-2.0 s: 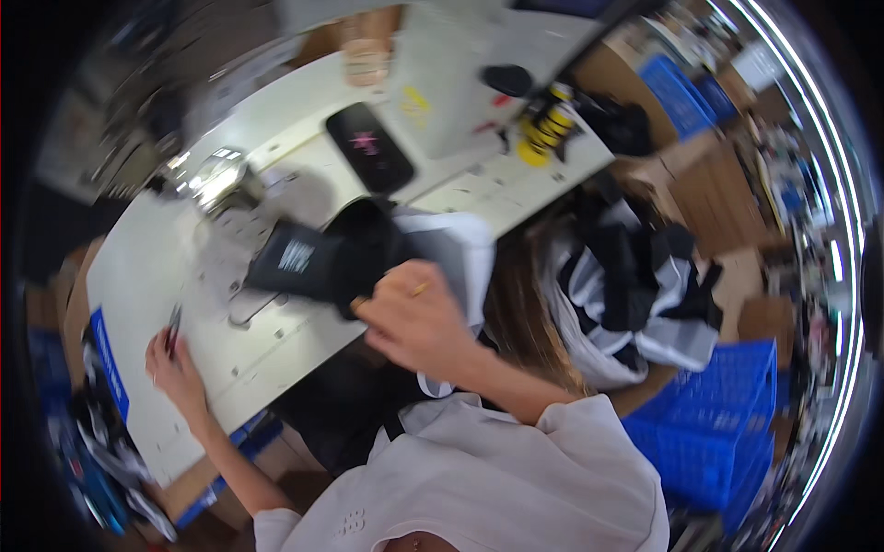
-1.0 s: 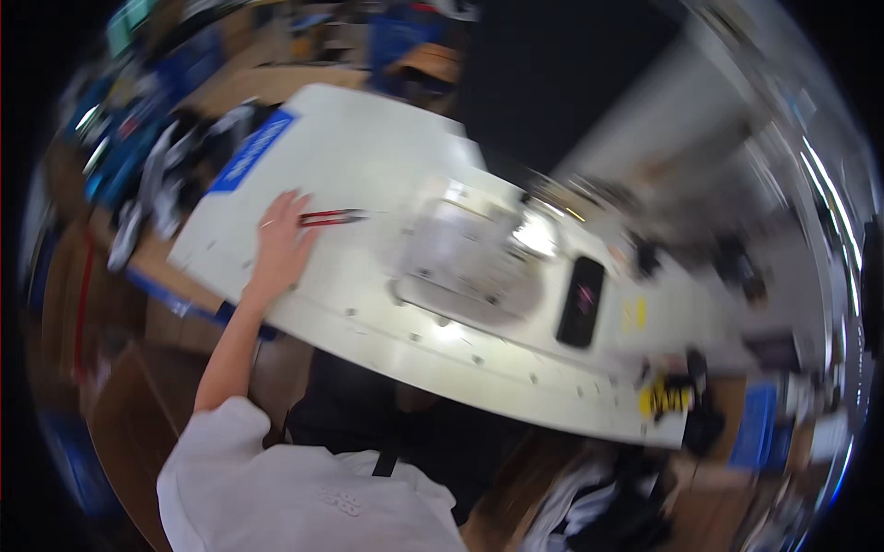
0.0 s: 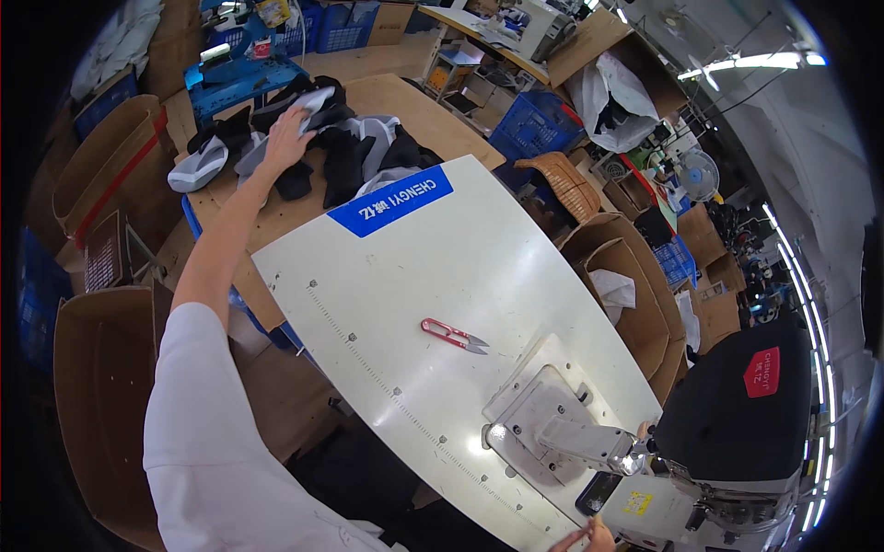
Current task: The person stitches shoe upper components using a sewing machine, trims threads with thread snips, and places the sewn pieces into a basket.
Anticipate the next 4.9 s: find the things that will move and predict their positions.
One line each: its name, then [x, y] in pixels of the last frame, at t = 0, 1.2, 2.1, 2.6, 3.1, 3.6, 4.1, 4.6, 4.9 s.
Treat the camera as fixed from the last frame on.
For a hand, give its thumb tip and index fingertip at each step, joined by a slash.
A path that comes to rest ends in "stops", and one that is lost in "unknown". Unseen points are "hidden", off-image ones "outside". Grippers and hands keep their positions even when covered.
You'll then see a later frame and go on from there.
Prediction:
black and gray shoe upper: [297, 117] [522, 475] [557, 413] [584, 462] [595, 465] [597, 458] [590, 450] [601, 451] [601, 473]
left hand: [313, 135]/[308, 111] [505, 484]/[574, 380] [576, 347]/[592, 355] [570, 442]/[590, 445] [592, 447]/[618, 441] [587, 457]/[613, 443] [579, 432]/[609, 426] [583, 451]/[615, 437] [581, 452]/[608, 445]
right hand: [586, 520]/[605, 515] [570, 430]/[564, 425] [619, 392]/[616, 390] [620, 457]/[625, 453] [620, 469]/[622, 469] [597, 493]/[599, 463] [607, 485]/[619, 453] [602, 491]/[613, 468] [608, 484]/[632, 459]

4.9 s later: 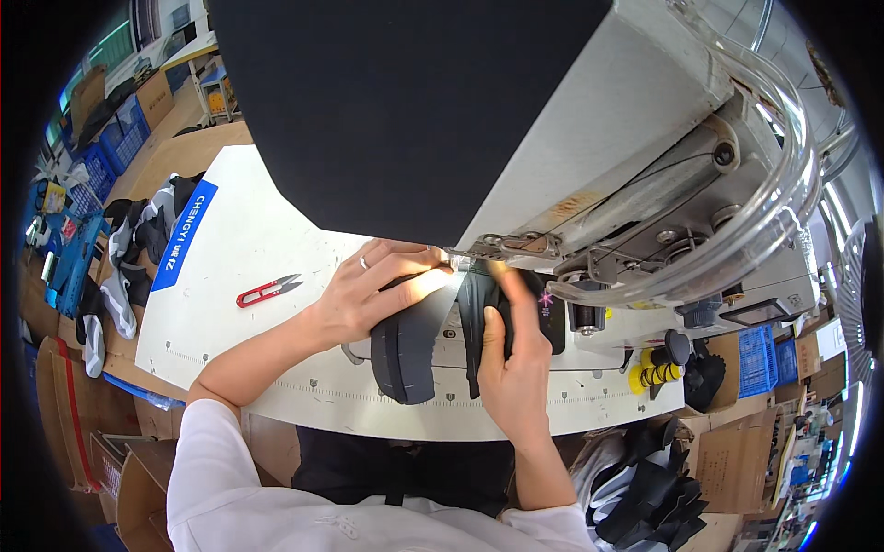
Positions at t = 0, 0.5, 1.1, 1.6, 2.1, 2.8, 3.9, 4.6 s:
black and gray shoe upper: [442, 317] [447, 321] [443, 320] [443, 319] [445, 320] [444, 322] [449, 295] [456, 284]
left hand: [422, 306]/[435, 278] [419, 306]/[438, 277] [413, 302]/[437, 277] [415, 301]/[436, 274] [415, 301]/[437, 277] [408, 332]/[432, 296] [396, 329]/[432, 302] [402, 302]/[428, 297]
right hand: [496, 319]/[504, 270] [461, 319]/[553, 271] [452, 319]/[539, 270] [456, 314]/[532, 262] [460, 311]/[532, 258] [465, 304]/[538, 257] [467, 304]/[532, 261] [466, 303]/[529, 262]

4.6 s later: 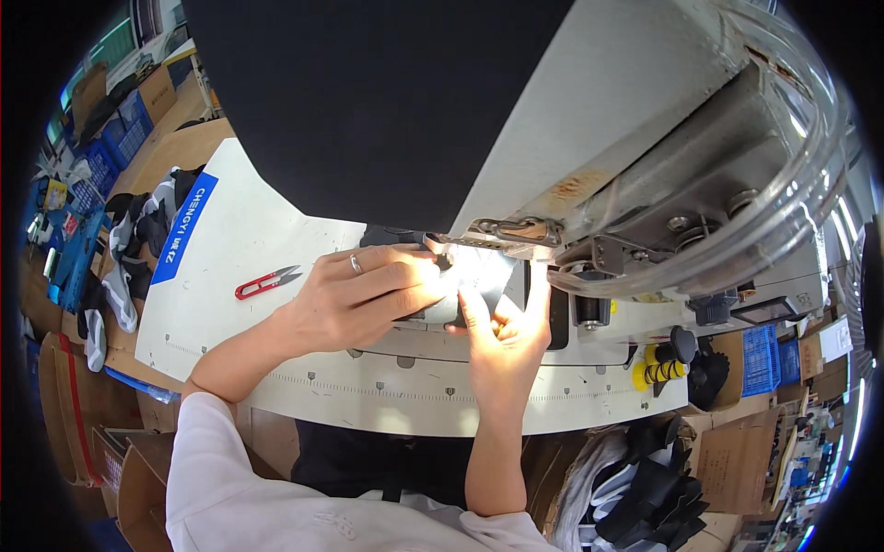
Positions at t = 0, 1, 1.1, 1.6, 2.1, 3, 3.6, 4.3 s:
black and gray shoe upper: [456, 276] [453, 269] [452, 269] [455, 264] [447, 257] [321, 306] [278, 355] [412, 343]
left hand: [401, 294]/[426, 289] [408, 291]/[428, 287] [409, 293]/[429, 289] [408, 283]/[431, 283] [415, 267]/[423, 264] [298, 330]/[281, 207] [144, 361]/[165, 309] [382, 309]/[384, 292]
right hand: [467, 296]/[532, 255] [473, 297]/[482, 288] [473, 298]/[482, 292] [478, 304]/[474, 296] [476, 297]/[485, 283] [338, 351]/[343, 309] [355, 341]/[351, 331] [486, 301]/[499, 292]

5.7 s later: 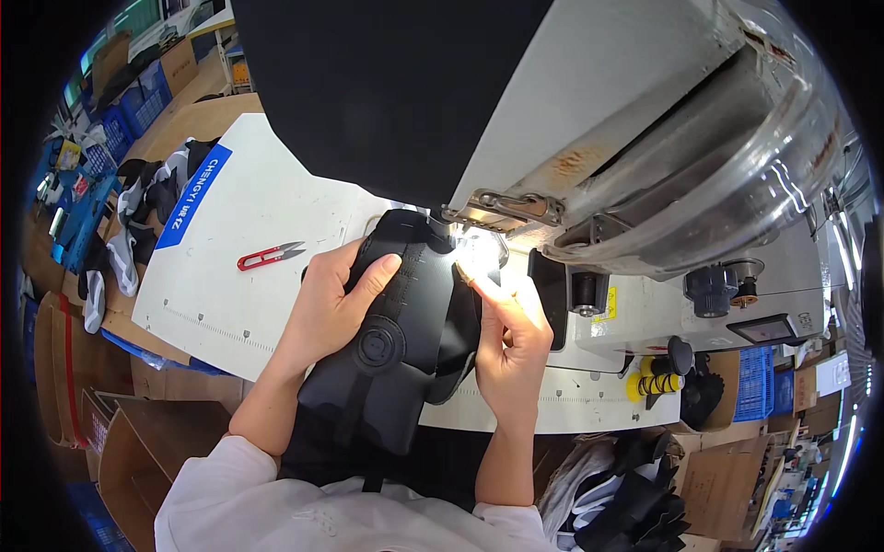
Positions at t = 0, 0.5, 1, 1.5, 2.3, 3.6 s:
black and gray shoe upper: [407, 324] [412, 321] [415, 306] [403, 303] [423, 283] [456, 298]
left hand: [395, 258]/[393, 269] [399, 281]/[371, 204] [401, 429]/[413, 393] [418, 400]/[433, 378] [423, 366]/[439, 337] [391, 328]/[441, 307]
right hand: [487, 300]/[473, 278] [484, 305]/[493, 279] [478, 331]/[460, 307] [493, 320]/[470, 290] [472, 318]/[463, 295] [513, 309]/[505, 280]

